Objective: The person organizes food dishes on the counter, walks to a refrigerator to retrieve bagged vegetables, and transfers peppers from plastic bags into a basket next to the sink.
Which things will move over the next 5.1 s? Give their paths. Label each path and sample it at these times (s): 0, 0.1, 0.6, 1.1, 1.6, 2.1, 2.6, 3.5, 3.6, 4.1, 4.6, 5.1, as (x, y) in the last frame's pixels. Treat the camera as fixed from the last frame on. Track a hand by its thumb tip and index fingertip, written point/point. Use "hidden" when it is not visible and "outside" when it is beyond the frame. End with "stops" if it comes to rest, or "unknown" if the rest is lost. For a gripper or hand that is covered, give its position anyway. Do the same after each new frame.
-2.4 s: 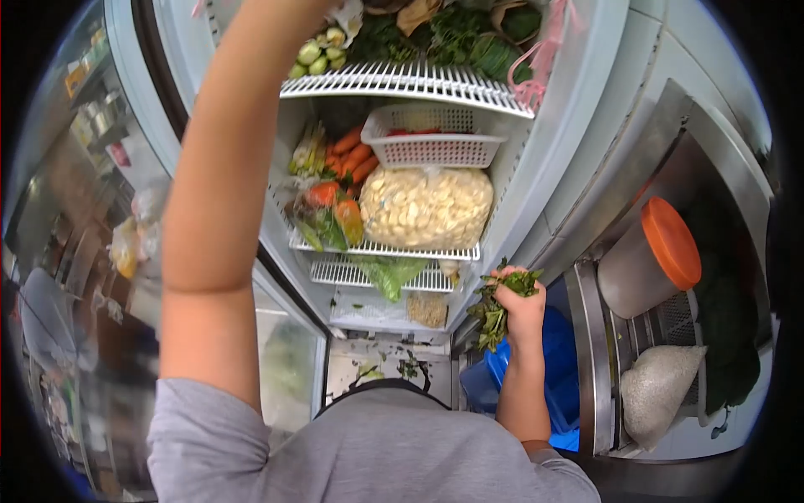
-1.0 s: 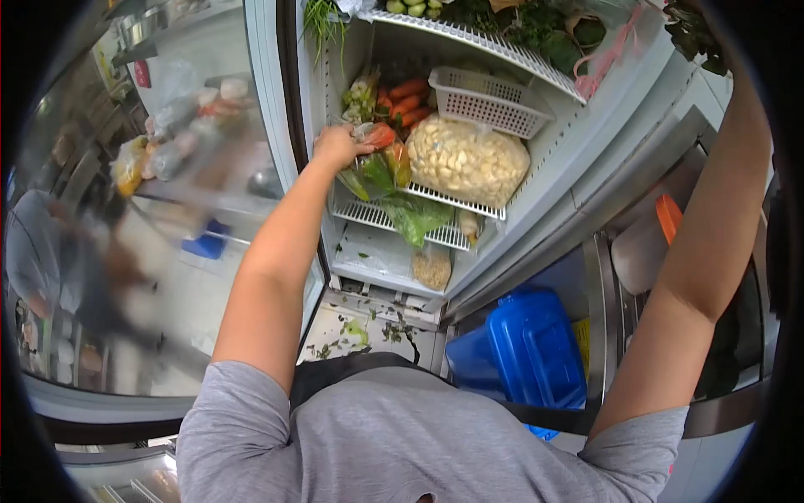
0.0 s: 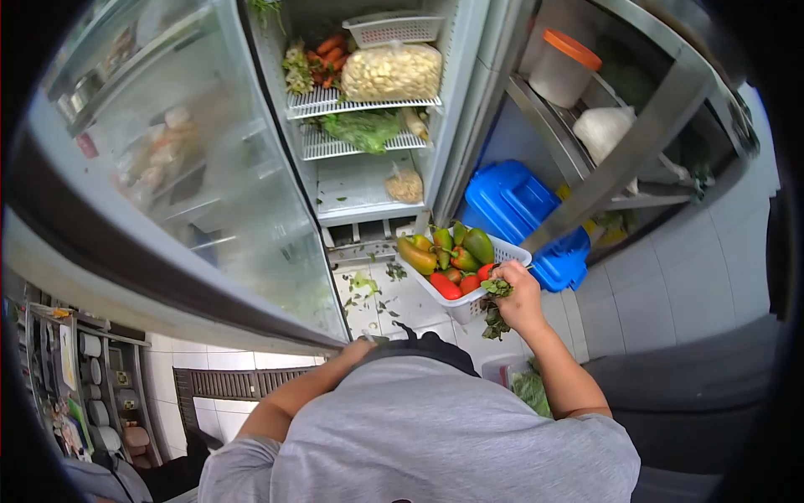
bunch of leafy herbs: (495, 304) (510, 316) (580, 337) (505, 341) (220, 263) (150, 225) (122, 237) hidden hidden hidden hidden hidden
white basket of peppers: (459, 265) (472, 278) (533, 304) (483, 307) (238, 238) (165, 204) (149, 205) stops
clear plastic pepper bag: hidden hidden hidden hidden (207, 380) (188, 414) (157, 403) (89, 319) (86, 307) (70, 221) (103, 179) (112, 185)
glass refrigerator door: (188, 189) (203, 183) (359, 156) (316, 125) stops
long orange-red pepper: hidden hidden hidden hidden hidden hidden hidden (89, 316) (86, 303) (69, 220) (103, 174) (109, 176)
dark green pepper: hidden hidden hidden hidden hidden hidden hidden hidden hidden (72, 228) (104, 185) (113, 189)
left hand: (375, 348)/(373, 347) (382, 346)/(378, 347) (434, 335)/(424, 336) (337, 346)/(336, 344) (203, 382)/(201, 386) (186, 419)/(189, 424) (154, 405)/(156, 410) (89, 323)/(89, 328) (86, 309)/(85, 315) (70, 214)/(70, 212) (108, 172)/(107, 168) (110, 182)/(110, 179)
right hand: (497, 287)/(497, 275) (512, 302)/(514, 291) (577, 328)/(577, 322) (506, 334)/(504, 327) (219, 242)/(210, 238) (150, 222)/(147, 214) (123, 239)/(118, 229) (80, 291)/(78, 289) (88, 288)/(90, 284) (74, 212)/(75, 212) (104, 163)/(106, 166) (112, 175)/(112, 169)

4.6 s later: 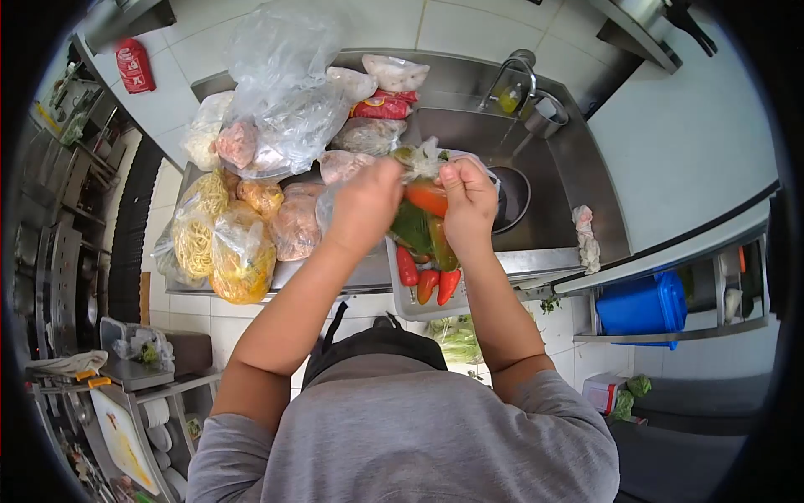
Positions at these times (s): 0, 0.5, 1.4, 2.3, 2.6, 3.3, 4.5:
clear plastic pepper bag: (421, 214) (341, 198) (327, 204) (336, 204) (338, 205) (337, 192) (324, 205)
long orange-red pepper: (427, 199) (377, 187) (320, 176) (381, 132) (416, 286) stops
dark green pepper: (412, 230) (343, 208) (326, 212) (332, 209) (330, 200) (395, 195) hidden
long light green pepper: hidden hidden hidden (360, 208) (355, 209) hidden (358, 191)
left hand: (394, 180)/(395, 168) (309, 182)/(313, 172) (326, 222)/(309, 198) (323, 219)/(315, 193) (326, 219)/(321, 190) (404, 211)/(386, 181) (297, 188)/(301, 189)
right hand: (440, 166)/(439, 178) (332, 168)/(340, 152) (343, 174)/(335, 164) (368, 131)/(380, 125) (417, 263)/(434, 246) (426, 269)/(440, 262) (308, 210)/(307, 186)

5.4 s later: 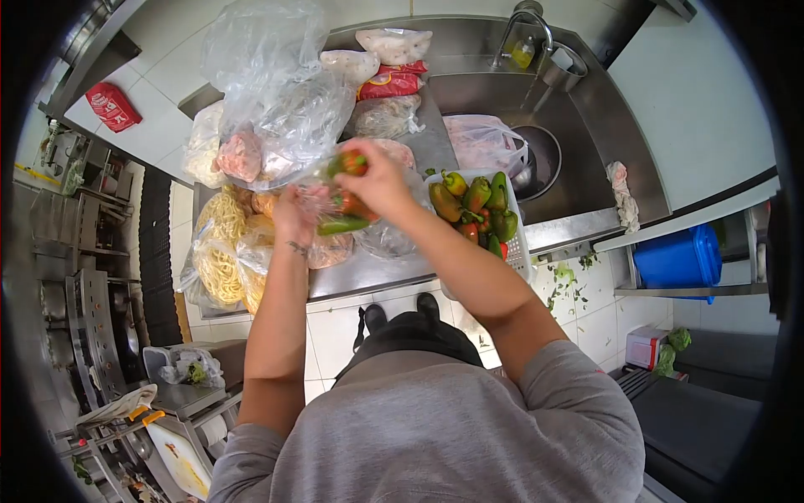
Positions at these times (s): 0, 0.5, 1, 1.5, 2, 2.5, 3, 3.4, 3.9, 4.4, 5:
clear plastic pepper bag: (333, 207) (339, 201) (321, 217) (337, 217) (335, 190) (448, 187) (399, 217) (406, 198) (493, 174) (525, 197) (511, 178)
small green-orange pepper: (348, 163) hidden hidden hidden hidden hidden hidden hidden (485, 265) stops
stubby orange-green pepper: hidden (339, 207) (329, 199) (373, 211) (425, 227) (481, 245) stops
long light green pepper: (370, 180) (361, 178) (354, 175) (345, 172) (336, 168) (439, 167) (450, 160) (459, 155) (470, 148) (509, 181) (497, 172)
tapered orange pepper: hidden hidden hidden hidden hidden hidden (391, 236) (394, 199) (488, 185) (515, 209) (507, 218)
left hand: (293, 182)/(305, 182) (312, 174)/(326, 180) (298, 186)/(311, 177) (333, 212)/(332, 186) (308, 164)/(337, 167) (411, 135)/(410, 148) (369, 188)/(351, 183) (368, 217)/(372, 202) (442, 167)/(445, 138) (491, 163)/(501, 155) (478, 133)/(492, 132)
right hand: (345, 178)/(348, 145) (397, 234)/(394, 213) (333, 215)/(336, 197) (333, 192)/(348, 176) (347, 203)/(341, 155) (450, 215)/(459, 155) (464, 212)/(468, 194) (386, 243)/(386, 235) (496, 159)/(488, 132) (523, 184)/(514, 163) (531, 207)/(495, 165)

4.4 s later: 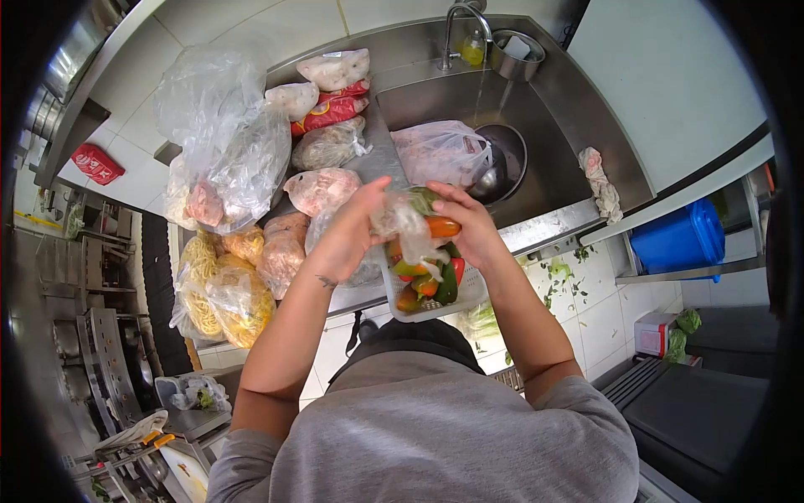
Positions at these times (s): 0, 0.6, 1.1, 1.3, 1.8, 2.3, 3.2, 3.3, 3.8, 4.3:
white basket of peppers: (432, 262) (432, 262) (432, 262) (432, 262) (432, 262) (432, 262) (432, 262) (432, 262) (456, 285) (657, 369)
clear plastic pepper bag: (410, 226) (394, 208) (431, 204) (423, 233) (170, 239) hidden hidden hidden hidden hidden
long orange-red pepper: (407, 299) (407, 299) (407, 299) (407, 299) (407, 299) (407, 299) (407, 299) (407, 299) (417, 327) (618, 396)
dark green pepper: (447, 283) (447, 283) (447, 283) (447, 283) (447, 283) (447, 283) (447, 283) (447, 283) (455, 318) (634, 394)
small green-orange pepper: (426, 287) (426, 287) (426, 287) (426, 287) (426, 287) (426, 287) (426, 287) (426, 287) (448, 321) (648, 398)
stubby orange-green pepper: (412, 268) (412, 268) (412, 268) (412, 268) (412, 268) (412, 268) (412, 268) (412, 268) (441, 303) (658, 381)
stubby orange pepper: (404, 241) (404, 241) (404, 241) (404, 241) (404, 241) (404, 241) (404, 241) (404, 241) (438, 268) (665, 351)
long light green pepper: (422, 201) (409, 195) (469, 155) (443, 172) (398, 170) (365, 195) (436, 241) (437, 241) (471, 281) (675, 369)
tapered orange pepper: (440, 228) (425, 241) (479, 203) (458, 219) (428, 205) (372, 241) (460, 277) (467, 280) (494, 329) (670, 410)
left hand: (378, 194)/(398, 179) (380, 158)/(392, 155) (405, 200)/(413, 188) (424, 218)/(434, 200) (173, 288)/(171, 270) (160, 384)/(155, 390) (161, 311)/(148, 294) (224, 292)/(220, 274) (410, 322)/(426, 297) (627, 391)/(637, 374)
right hand: (439, 201)/(435, 179) (443, 228)/(407, 187) (466, 173)/(452, 172) (446, 172)/(430, 177) (408, 157)/(386, 167) (355, 187)/(361, 186) (467, 257)/(444, 239) (491, 255)/(485, 231) (489, 338)/(493, 328) (635, 422)/(648, 421)

